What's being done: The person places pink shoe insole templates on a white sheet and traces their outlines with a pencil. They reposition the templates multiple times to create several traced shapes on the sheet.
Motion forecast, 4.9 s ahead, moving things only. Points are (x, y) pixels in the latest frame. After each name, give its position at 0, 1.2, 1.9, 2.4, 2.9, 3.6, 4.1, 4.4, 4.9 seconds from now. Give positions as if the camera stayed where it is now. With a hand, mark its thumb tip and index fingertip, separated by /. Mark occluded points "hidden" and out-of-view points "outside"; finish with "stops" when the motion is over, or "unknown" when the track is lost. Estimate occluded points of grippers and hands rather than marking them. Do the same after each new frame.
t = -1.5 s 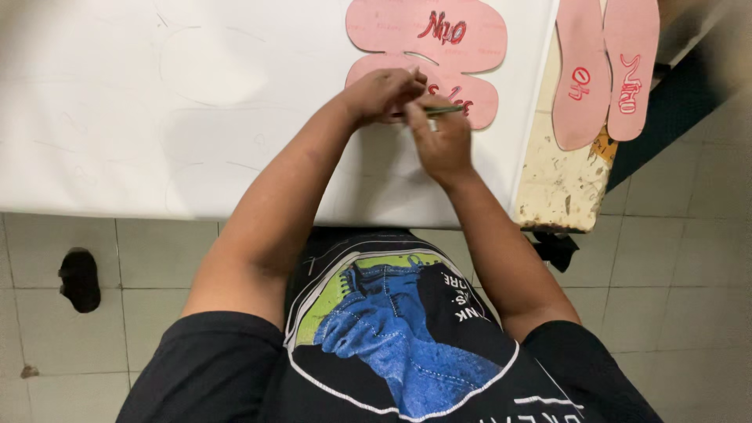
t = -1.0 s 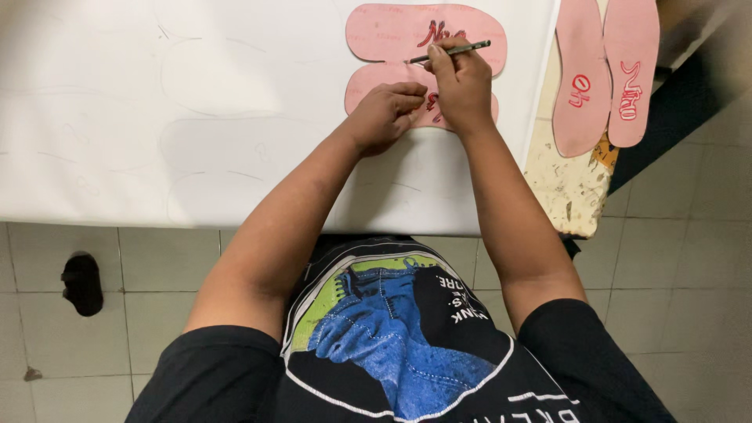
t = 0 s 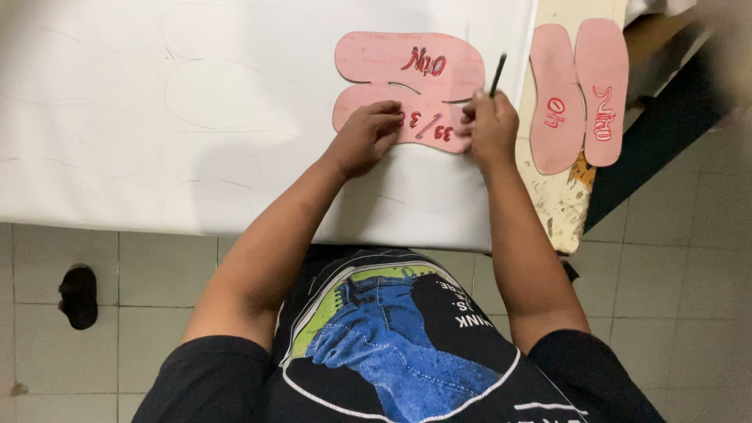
pink double insole template marked 38/39: (409, 92) (253, 152) (195, 182) (126, 144) (109, 180) (97, 244) (149, 193) (158, 158) (179, 140)
dark pencil: (496, 80) (474, 102) (466, 134) (451, 70) (391, 79) (399, 64) (433, 77) (446, 91) (441, 103)
left hand: (390, 133)/(398, 119) (244, 216)/(245, 211) (198, 257)/(205, 249) (180, 213)/(182, 209) (148, 247)/(165, 244) (127, 309)/(149, 280) (128, 245)/(96, 233) (121, 218)/(110, 211) (125, 190)/(122, 178)
right hand: (478, 91)/(471, 104) (455, 114)/(451, 106) (466, 110)/(428, 134) (419, 55)/(411, 62) (364, 54)/(373, 45) (373, 46)/(396, 13) (395, 68)/(393, 60) (404, 89)/(407, 81) (405, 110)/(410, 104)

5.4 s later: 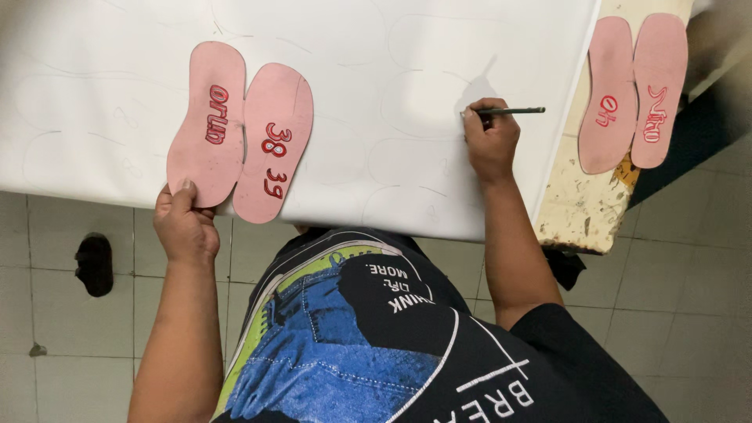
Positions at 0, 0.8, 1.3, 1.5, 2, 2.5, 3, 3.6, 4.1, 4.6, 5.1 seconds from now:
pink double insole template marked 38/39: (241, 133) (229, 169) (212, 177) (175, 169) (97, 173) (46, 135) (14, 101) outside outside outside outside
dark pencil: (503, 112) (522, 54) (497, 40) (383, 66) (354, 62) (377, 25) (382, 21) (193, 33) (197, 4) outside outside
left hand: (186, 183)/(183, 172) (183, 228)/(182, 224) (169, 242)/(165, 231) (136, 240)/(130, 228) (39, 236)/(42, 221) outside outside outside outside outside outside
right hand: (468, 110)/(470, 108) (485, 56)/(488, 52) (457, 54)/(460, 48) (350, 82)/(351, 75) (326, 74)/(326, 71) (341, 18)/(344, 14) (351, 17)/(351, 14) (165, 47)/(168, 42) (172, 23)/(174, 20) outside (41, 1)/outside

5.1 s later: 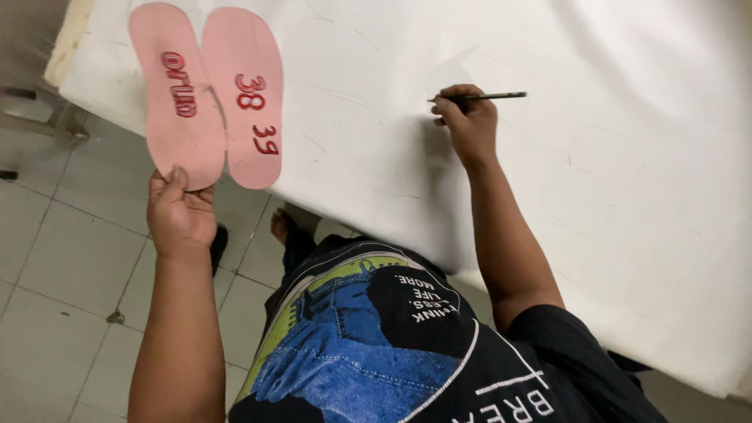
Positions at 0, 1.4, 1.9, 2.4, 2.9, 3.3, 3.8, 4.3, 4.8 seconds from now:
pink double insole template marked 38/39: (213, 98) (221, 98) (248, 111) (238, 108) (237, 101) (245, 103) (244, 53) (261, 34) (261, 34)
dark pencil: (477, 96) (442, 40) (308, 14) (273, 4) outside outside (405, 39) (424, 79) (417, 118)
left hand: (178, 169)/(173, 158) (154, 109)/(166, 99) (192, 112)/(202, 108) (194, 114)/(203, 110) (195, 114)/(204, 109) (196, 112)/(204, 107) (191, 74)/(202, 71) (207, 117)/(199, 95) (175, 241)/(171, 229)
right hand: (442, 101)/(445, 96) (412, 30)/(415, 29) (278, 19)/(278, 14) (253, 13)/(249, 4) outside outside (383, 21)/(385, 10) (408, 57)/(421, 33) (382, 49)/(397, 20)

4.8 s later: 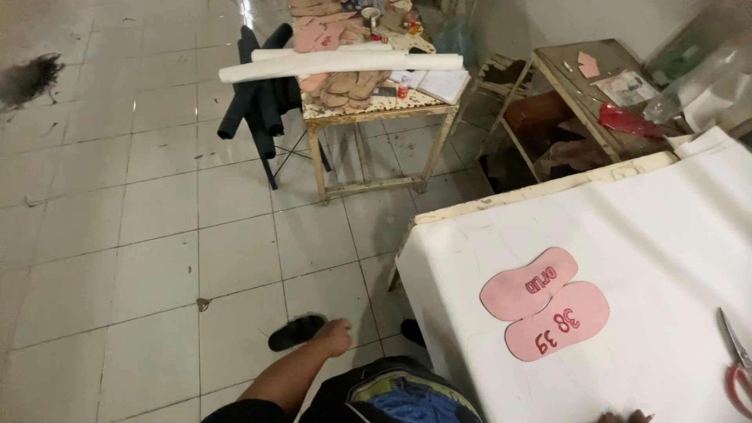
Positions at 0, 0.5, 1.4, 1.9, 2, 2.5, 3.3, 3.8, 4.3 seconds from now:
large white sheet: (623, 294) (623, 294) (623, 294) (623, 294) (623, 294) (587, 390) (471, 416) outside outside
left hand: (352, 335)/(353, 323) (348, 376)/(346, 355) (408, 364)/(402, 342) (425, 257)/(422, 224) (423, 251)/(422, 225) (407, 300)/(408, 297) (333, 288)/(328, 289) (331, 289)/(326, 292) (326, 285)/(322, 286)
right hand: (609, 378)/(635, 373) outside outside outside outside outside outside outside outside

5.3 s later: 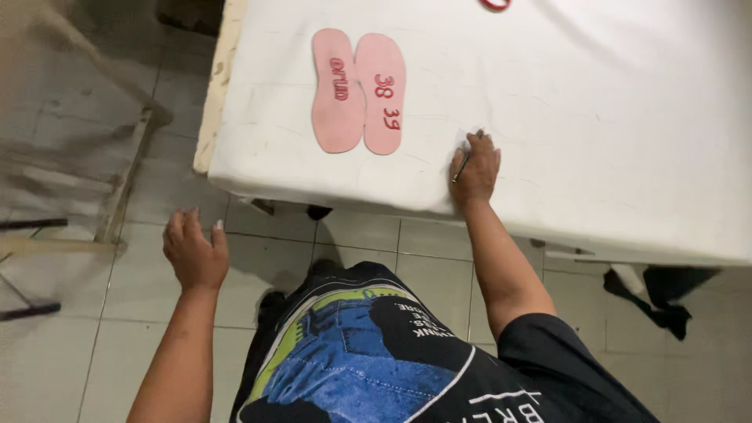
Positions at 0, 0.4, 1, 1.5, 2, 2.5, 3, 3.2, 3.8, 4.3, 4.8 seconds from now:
pink double insole template marked 38/39: (358, 92) (358, 92) (358, 92) (358, 92) (358, 92) (358, 92) (358, 92) (358, 92) (358, 92) (358, 92) (371, 117)
dark pencil: (465, 159) (467, 159) (467, 166) (542, 194) (565, 233) (568, 229) (571, 229) (575, 235) (577, 262) (522, 237) (439, 174)
large white sheet: (493, 118) (493, 118) (493, 118) (493, 118) (488, 85) (486, 77) (515, 60) (518, 59) (495, 58) outside outside
left hand: (220, 222)/(196, 205) (290, 137)/(278, 111) (297, 140)/(284, 104) (269, 127)/(241, 101) (250, 111)/(236, 109) (243, 104)/(238, 105) (247, 113)/(234, 109) (239, 122)/(221, 114) (235, 152)/(209, 139) (277, 163)/(256, 136) (329, 163)/(331, 133)
right hand: (457, 144)/(469, 123) (458, 146)/(471, 125) (458, 160)/(471, 139) (538, 170)/(529, 177) (566, 212)/(546, 227) (556, 209)/(545, 227) (556, 216)/(551, 232) (557, 220)/(552, 236) (559, 248)/(558, 264) (505, 235)/(498, 253) (419, 173)/(415, 178)

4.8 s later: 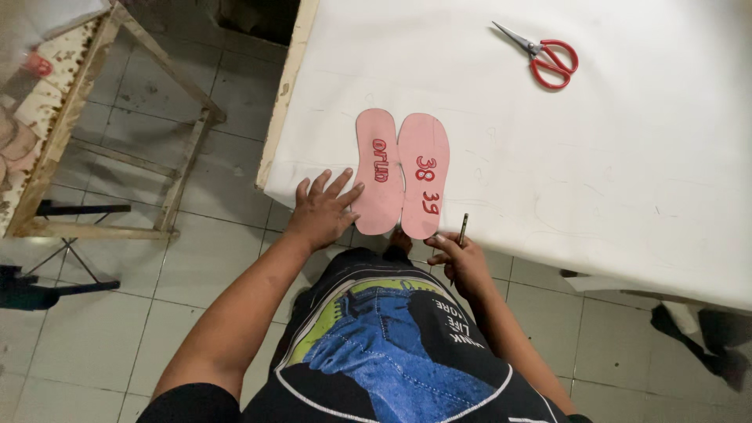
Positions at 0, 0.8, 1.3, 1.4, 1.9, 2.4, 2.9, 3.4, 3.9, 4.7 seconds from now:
pink double insole template marked 38/39: (401, 173) (395, 108) (421, 68) (424, 67) (387, 67) (388, 70) (389, 70) stops
dark pencil: (461, 239) (500, 152) (488, 126) (489, 126) (465, 123) (465, 118) (464, 125) stops
left hand: (355, 216)/(360, 188) (361, 153)/(360, 130) (347, 134)/(325, 111) (334, 132)/(317, 105) (323, 123)/(314, 102) (323, 119)/(313, 97) (323, 123)/(315, 101) (320, 123)/(313, 104) (321, 123)/(313, 104) (320, 118)/(317, 95)
right hand: (441, 237)/(437, 236) (475, 153)/(474, 134) (460, 134)/(465, 134) (463, 134)/(481, 124) (443, 136)/(455, 122) (442, 131)/(454, 123) (442, 141)/(456, 131) (442, 142)/(453, 132) (443, 141)/(453, 126) (444, 156)/(458, 124)

